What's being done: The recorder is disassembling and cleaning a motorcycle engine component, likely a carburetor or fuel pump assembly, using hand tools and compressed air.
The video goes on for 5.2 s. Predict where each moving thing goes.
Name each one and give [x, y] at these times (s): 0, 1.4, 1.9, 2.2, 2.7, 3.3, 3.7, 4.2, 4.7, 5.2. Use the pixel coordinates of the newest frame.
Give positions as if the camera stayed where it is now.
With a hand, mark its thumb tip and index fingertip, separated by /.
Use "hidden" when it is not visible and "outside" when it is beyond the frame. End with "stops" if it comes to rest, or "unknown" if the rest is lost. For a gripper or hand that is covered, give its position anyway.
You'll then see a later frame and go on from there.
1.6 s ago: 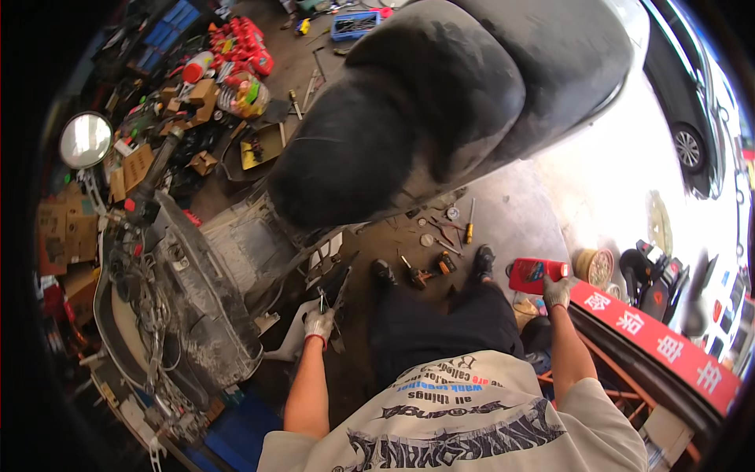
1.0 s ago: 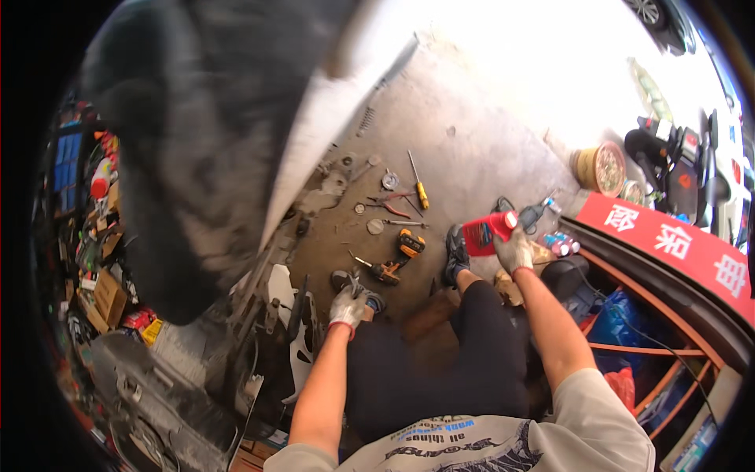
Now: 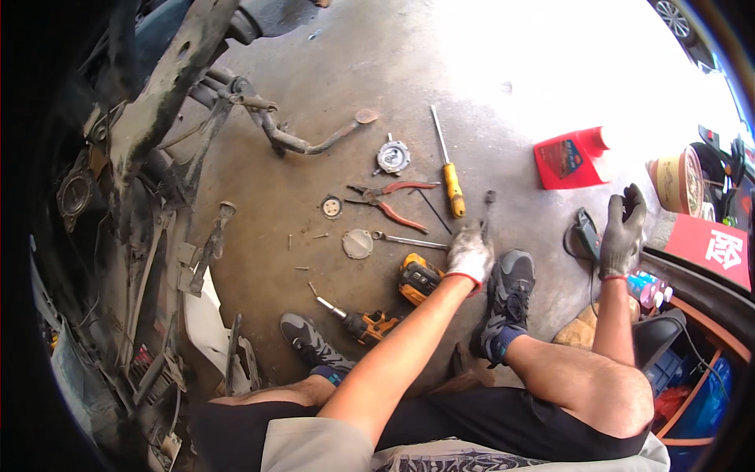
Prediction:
round metal carburetor: [393, 156] [385, 155] [386, 153] [403, 178] [424, 219] [431, 218] stops
small yellow-handled screwdriver: hidden [503, 223] [509, 223] [526, 213] [536, 221] [528, 206] [530, 208] [530, 209] [532, 210] [535, 216]
left hand: [486, 236]/[475, 225] [389, 170]/[365, 137] [398, 166]/[377, 135] [417, 190]/[403, 163] [436, 231]/[421, 200] [442, 234]/[424, 201] [435, 238]/[415, 202] [446, 236]/[425, 201] stops
right hand: [618, 196]/[632, 186] [505, 228]/[503, 219] [508, 228]/[508, 219] [526, 221]/[529, 208] [512, 231]/[502, 220] [511, 231]/[503, 224] [514, 231]/[507, 224] stops

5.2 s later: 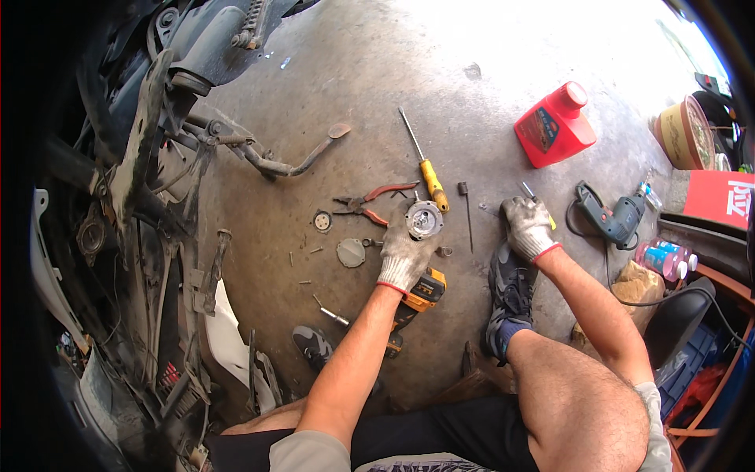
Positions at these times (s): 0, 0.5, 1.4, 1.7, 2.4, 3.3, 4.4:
small yellow-handled screwdriver: [536, 201] [527, 189] [511, 214] [513, 216] [489, 202] [466, 207] [459, 204]
flat metal blade strip: [488, 208] [488, 208] [488, 208] [496, 213] [485, 196] [479, 199] [477, 192]
left hand: [440, 234]/[415, 203] [429, 229]/[406, 199] [434, 230]/[412, 200] [436, 234]/[409, 202] [432, 229]/[407, 201] [431, 231]/[418, 204] [404, 212]/[412, 206]
right hand: [515, 220]/[511, 214] [532, 204]/[534, 188] [520, 222]/[518, 215] [525, 221]/[518, 212] [492, 207]/[498, 203] [473, 212]/[480, 203] [465, 207]/[471, 200]

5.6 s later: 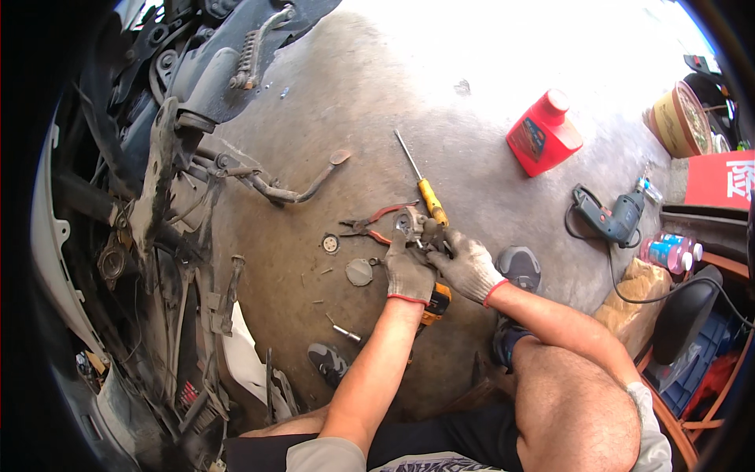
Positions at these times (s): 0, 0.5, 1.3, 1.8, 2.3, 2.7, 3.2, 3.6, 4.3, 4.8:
red plastic oil bottle: [544, 135] [544, 135] [544, 135] [544, 135] [544, 135] [544, 135] [555, 151] [556, 149] [532, 108] [467, 110]
round metal carburetor: [412, 224] [404, 227] [418, 212] [451, 215] [465, 202] [555, 136] [568, 126] [576, 134] [557, 129] [505, 128]
thin dark rod with socket head: [434, 236] [426, 242] [442, 257] [461, 266] [473, 252] [538, 190] [533, 168] [528, 168] [511, 164] hidden
left hand: [396, 228]/[417, 216] [394, 231]/[414, 220] [406, 207]/[421, 208] [439, 212]/[449, 215] [451, 196]/[461, 194] [547, 124]/[526, 102] [570, 111]/[552, 95] [577, 119]/[566, 109] [549, 101]/[548, 104] [498, 95]/[487, 95]
right hand: [434, 253]/[444, 237] [427, 262]/[424, 238] [537, 239]/[536, 242] [534, 257]/[533, 256] [551, 268]/[546, 269] [549, 259]/[544, 257] [552, 271]/[546, 270] [554, 287]/[551, 290] [512, 447]/[522, 443] outside

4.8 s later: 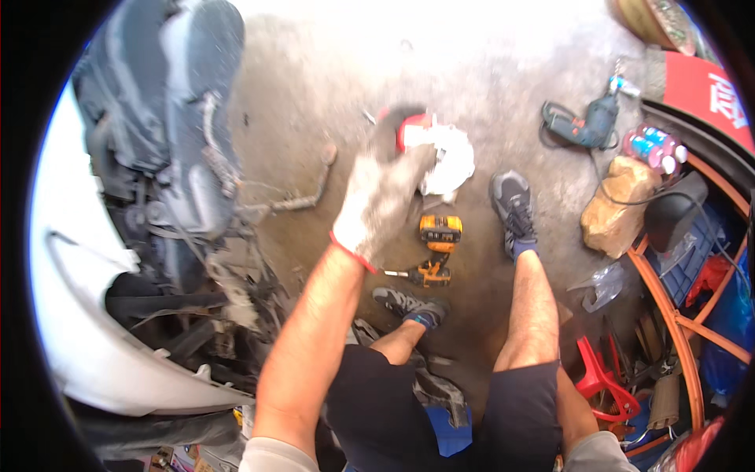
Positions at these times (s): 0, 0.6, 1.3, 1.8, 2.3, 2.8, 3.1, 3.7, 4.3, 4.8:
right hand: [531, 360]/[548, 352] [567, 357]/[591, 340] unknown

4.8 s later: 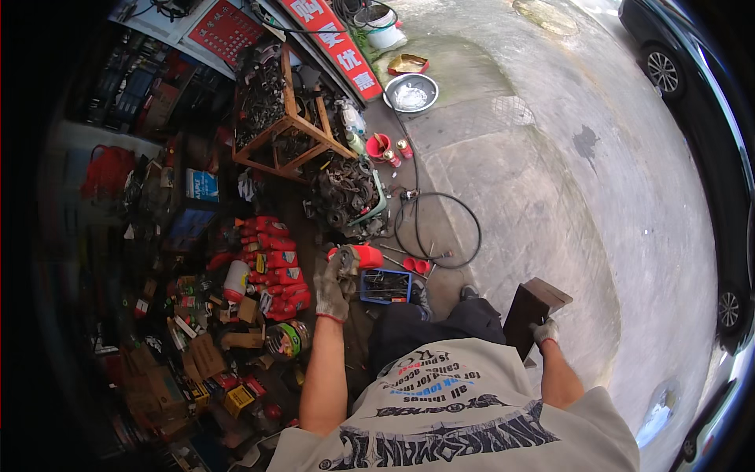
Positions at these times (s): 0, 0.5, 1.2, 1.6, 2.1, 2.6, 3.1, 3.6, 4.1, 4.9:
red plastic oil bottle: [362, 256] [355, 227] [416, 232] [468, 265] [477, 278] [474, 292] [484, 303] [485, 360] [478, 358] [478, 358]
round metal carburetor: [347, 261] [341, 227] [410, 235] [463, 268] [473, 296] [474, 289] [465, 289] [462, 294] stops
small yellow-handled screwdriver: hidden hidden [453, 314] [426, 336] hidden hidden hidden hidden hidden hidden
thin dark rod with socket head: hidden hidden hidden [458, 271] [459, 287] [459, 302] [451, 307] stops
small brown wooden stool: [533, 314] [504, 310] [444, 291] [424, 317] [399, 316] stops
left hand: [336, 252]/[342, 250] [335, 218]/[339, 210] [411, 227]/[415, 222] [464, 263]/[468, 258] [478, 291]/[483, 287] [476, 288]/[482, 284] [467, 285]/[473, 284] [463, 291]/[467, 288] [465, 296]/[468, 294] [463, 292]/[467, 287]
right hand: [531, 326]/[541, 318] [516, 326]/[530, 322] [443, 309]/[451, 314] [416, 335]/[420, 339] [406, 340]/[404, 340] [471, 299]/[483, 293] [484, 309]/[496, 311] [481, 366]/[489, 374] [472, 368]/[476, 369] [468, 300]/[470, 299]

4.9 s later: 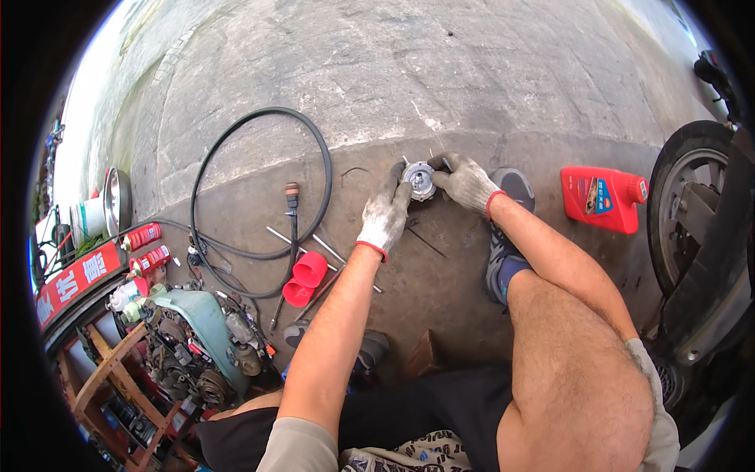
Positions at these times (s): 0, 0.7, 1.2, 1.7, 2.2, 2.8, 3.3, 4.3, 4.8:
round metal carburetor: [418, 181] [357, 201] [361, 209] [361, 207] [365, 201] [395, 190] [389, 209] [377, 214] [377, 211]
small yellow-handled screwdriver: hidden [427, 183] [425, 201] [437, 191] [452, 177] [469, 209] hidden hidden hidden
thin dark rod with socket head: [423, 238] [423, 238] [423, 238] [423, 238] [427, 206] [467, 158] [432, 188] [453, 162] [463, 165]
flat metal blade strip: hidden [394, 231] [396, 231] [404, 232] [414, 232] stops
left hand: [406, 183]/[400, 167] [347, 206]/[350, 188] [351, 217]/[349, 197] [351, 213]/[350, 193] [355, 207]/[353, 187] [390, 202]/[396, 180] [374, 213]/[394, 205] [364, 215]/[397, 208] [369, 211]/[400, 201]
right hand: [433, 173]/[433, 167] [445, 197]/[441, 185] [433, 230]/[432, 225] [434, 224]/[438, 216] [452, 214]/[456, 205] [452, 157]/[443, 161] [411, 193]/[399, 183] [425, 169]/[409, 159] [429, 170]/[422, 166]

